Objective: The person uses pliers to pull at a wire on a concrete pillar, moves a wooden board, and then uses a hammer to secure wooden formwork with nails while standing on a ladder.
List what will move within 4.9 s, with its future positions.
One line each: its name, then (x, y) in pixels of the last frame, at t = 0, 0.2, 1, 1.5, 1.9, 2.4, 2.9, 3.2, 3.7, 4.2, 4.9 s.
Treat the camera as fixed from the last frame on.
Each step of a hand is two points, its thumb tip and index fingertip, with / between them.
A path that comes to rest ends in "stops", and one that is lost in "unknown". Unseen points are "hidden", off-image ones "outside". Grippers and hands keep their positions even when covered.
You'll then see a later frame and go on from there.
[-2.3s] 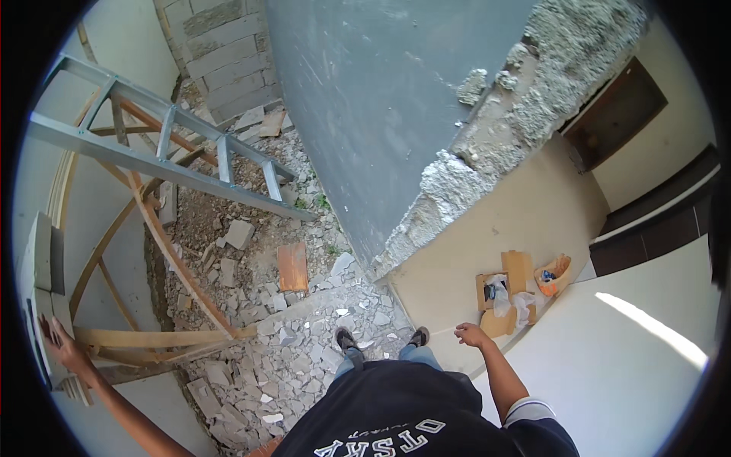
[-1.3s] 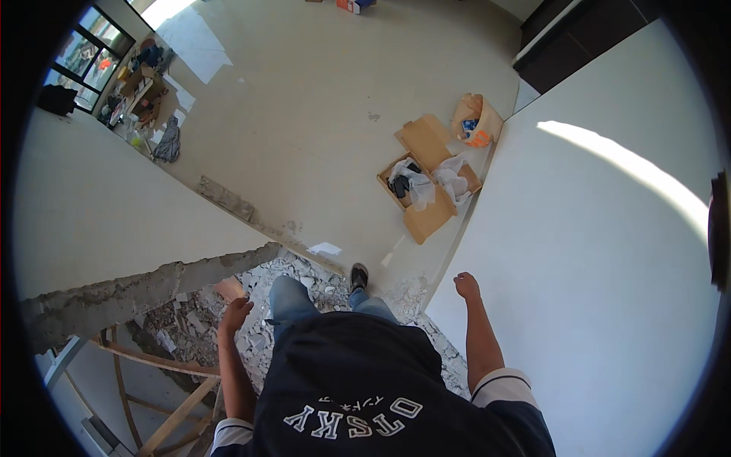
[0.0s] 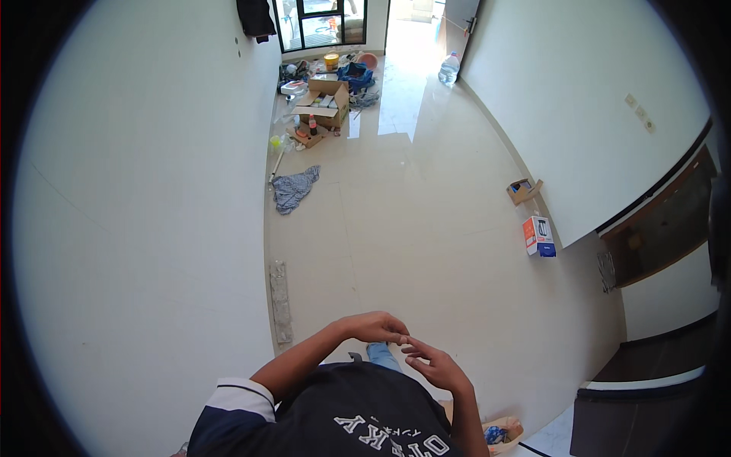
left hand: (405, 345)/(407, 342) (390, 282)/(388, 286) (415, 136)/(413, 137) (357, 152)/(354, 157) (401, 95)/(397, 99) (406, 84)/(402, 88) (407, 71)/(404, 76) (405, 43)/(404, 46) (406, 56)/(405, 60) (405, 49)/(404, 52) (403, 39)/(402, 41)
right hand: (410, 359)/(408, 337) (403, 295)/(392, 276) (494, 296)/(492, 300) (492, 132)/(492, 134) (483, 130)/(483, 135) (486, 107)/(486, 110) (468, 67)/(468, 70) (474, 75)/(474, 78) (463, 60)/(463, 62) (451, 47)/(451, 49) (444, 43)/(444, 45)

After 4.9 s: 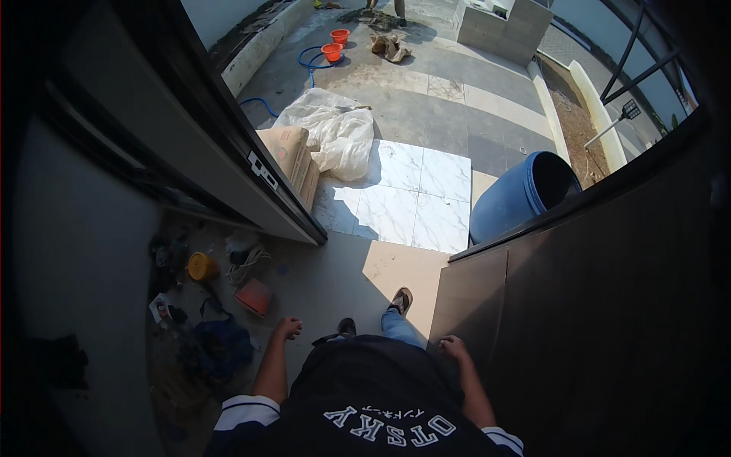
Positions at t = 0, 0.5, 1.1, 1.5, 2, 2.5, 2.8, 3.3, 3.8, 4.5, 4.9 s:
left hand: (302, 322)/(300, 323) (318, 312)/(317, 315) (394, 197)/(384, 176) (385, 125)/(389, 124) (386, 115)/(390, 123) (408, 95)/(411, 102) (400, 74)/(421, 85) (389, 66)/(419, 73) (409, 75)/(431, 84) (406, 81)/(424, 93) unknown
right hand: (442, 340)/(441, 338) (464, 274)/(462, 271) (390, 190)/(387, 181) (406, 140)/(400, 143) (400, 111)/(390, 116) (416, 89)/(406, 86) (419, 93)/(416, 76) (416, 113)/(411, 90) (428, 101)/(424, 86) (449, 188)/(449, 184) (479, 229)/(482, 232)

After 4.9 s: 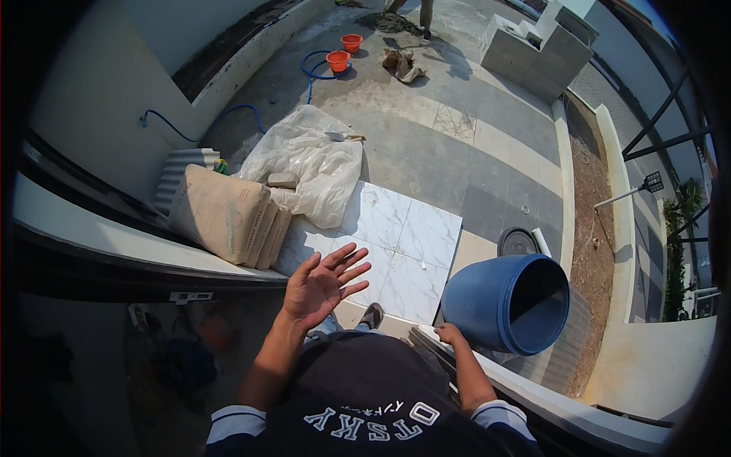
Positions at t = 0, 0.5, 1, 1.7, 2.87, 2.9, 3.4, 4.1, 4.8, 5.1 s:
right hand: (433, 329)/(437, 329) (414, 319)/(418, 313) (419, 318)/(422, 312) (365, 328)/(369, 321) outside/(160, 453) outside outside (151, 446)/(150, 442) unknown

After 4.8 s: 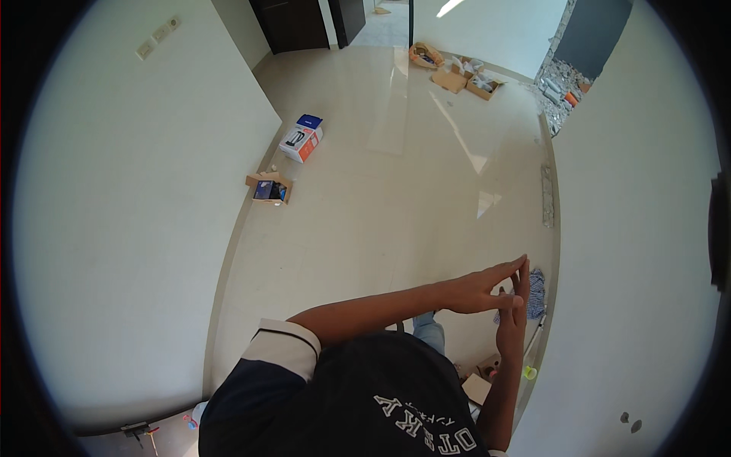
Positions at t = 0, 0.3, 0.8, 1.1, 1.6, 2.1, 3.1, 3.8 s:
left hand: (519, 299)/(522, 256) (527, 149)/(530, 158) (533, 76)/(544, 92) (560, 80)/(562, 87) (547, 47)/(548, 54) (568, 49)/(567, 53) (597, 71)/(601, 75) (663, 96)/(667, 99)
right hand: (505, 293)/(519, 264) (520, 194)/(524, 169) (540, 108)/(538, 93) (559, 90)/(557, 85) (553, 49)/(548, 49) (572, 51)/(568, 50) (602, 86)/(603, 93) (587, 110)/(585, 116)

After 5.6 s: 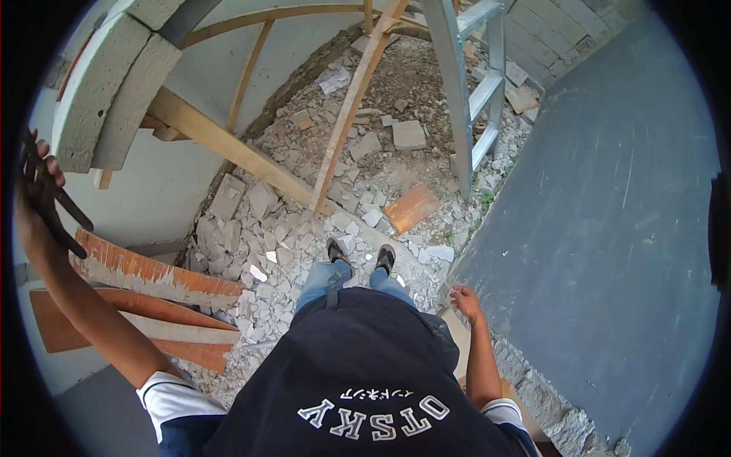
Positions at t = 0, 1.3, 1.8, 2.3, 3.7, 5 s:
claw hammer with wooden handle: (75, 62) (75, 62) (101, 35) hidden (512, 261) hidden
long black pliers: (48, 197) (66, 78) stops
right hand: (453, 292)/(452, 287) (429, 273)/(432, 270) (403, 304)/(406, 303) (426, 247)/(424, 235) (515, 257)/(510, 260) (524, 50)/(525, 54)

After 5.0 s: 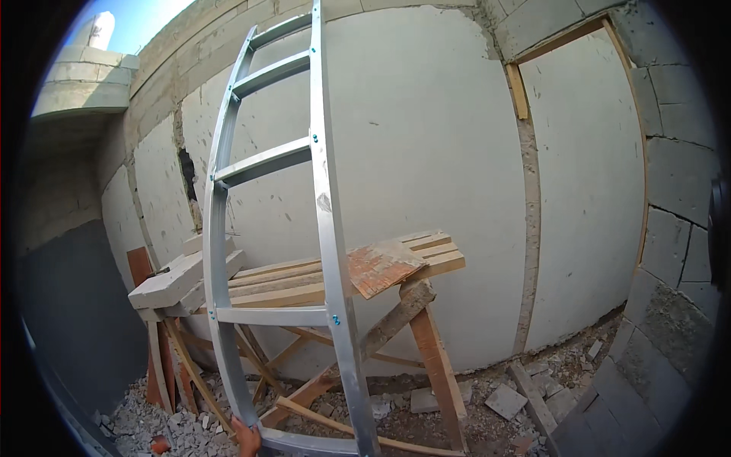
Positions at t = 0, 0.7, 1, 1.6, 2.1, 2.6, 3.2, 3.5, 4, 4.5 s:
claw hammer with wooden handle: hidden hidden hidden (394, 281) (379, 216) (382, 239) (384, 268) (329, 208) (298, 88) (314, 90)
left hand: (255, 426)/(230, 414) (255, 428)/(230, 415) (256, 429)/(230, 416) (213, 344)/(205, 343) (223, 313)/(235, 312) (202, 291)/(233, 313) (226, 162)/(218, 170) (226, 165)/(214, 162) (219, 178)/(210, 175) (222, 182)/(213, 181)
right hand: outside outside outside (376, 302)/(394, 295) (349, 245)/(380, 229) unknown

